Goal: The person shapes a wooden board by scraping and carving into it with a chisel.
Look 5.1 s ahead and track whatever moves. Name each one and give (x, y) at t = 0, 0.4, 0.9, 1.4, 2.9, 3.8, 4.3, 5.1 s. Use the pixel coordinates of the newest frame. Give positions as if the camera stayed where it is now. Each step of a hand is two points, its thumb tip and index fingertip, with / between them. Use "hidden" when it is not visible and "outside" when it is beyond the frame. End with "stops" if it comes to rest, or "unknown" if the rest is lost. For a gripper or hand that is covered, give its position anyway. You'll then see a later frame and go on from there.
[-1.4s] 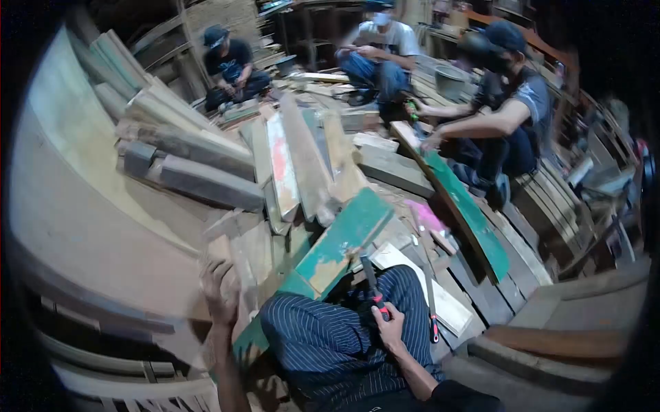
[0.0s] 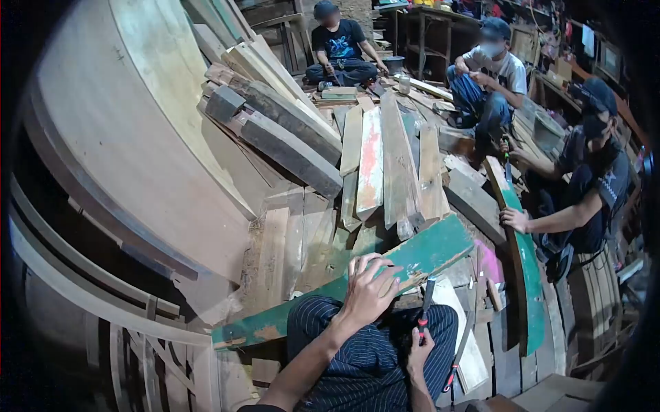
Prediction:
flat file with red and black handle: (424, 316) (423, 316) (421, 317) (425, 317) (424, 315) (425, 316) (429, 322) (404, 315)
left hand: (398, 281)/(399, 269) (398, 281)/(399, 269) (394, 283)/(396, 271) (394, 283)/(396, 270) (397, 285)/(398, 270) (396, 284)/(397, 271) (379, 275)/(378, 261) (376, 275)/(377, 262)
right hand: (414, 329)/(414, 337) (414, 329)/(412, 332) (413, 327)/(412, 334) (414, 329)/(412, 330) (415, 326)/(411, 332) (417, 328)/(415, 332) (418, 337)/(416, 338) (397, 350)/(418, 327)

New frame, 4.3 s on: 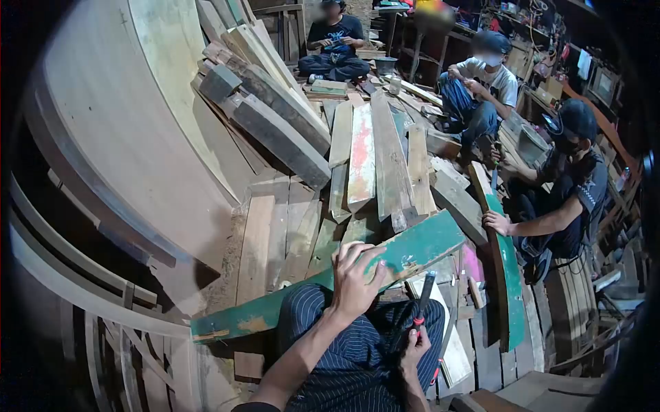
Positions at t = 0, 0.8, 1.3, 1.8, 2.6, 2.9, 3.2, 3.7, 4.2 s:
flat file with red and black handle: (421, 314) (399, 305) (405, 301) (400, 308) (404, 306) (405, 309) (407, 315) (405, 312) (403, 310)
slim file with red and black handle: (445, 348) (445, 348) (445, 348) (445, 348) (445, 348) (445, 348) (445, 348) (440, 349) (459, 342)
left hand: (382, 263)/(382, 249) (381, 262)/(382, 249) (343, 249)/(352, 241) (366, 261)/(376, 252) (389, 335)/(403, 301) (412, 334)/(429, 311) (421, 329)/(437, 314) (430, 338)/(440, 327) (427, 325)/(420, 323)
right hand: (411, 329)/(407, 330) (394, 340)/(413, 317) (413, 333)/(421, 320) (410, 338)/(417, 324) (418, 333)/(423, 320) (410, 338)/(430, 319) (415, 346)/(445, 327) (433, 370)/(436, 370) (448, 349)/(444, 356)

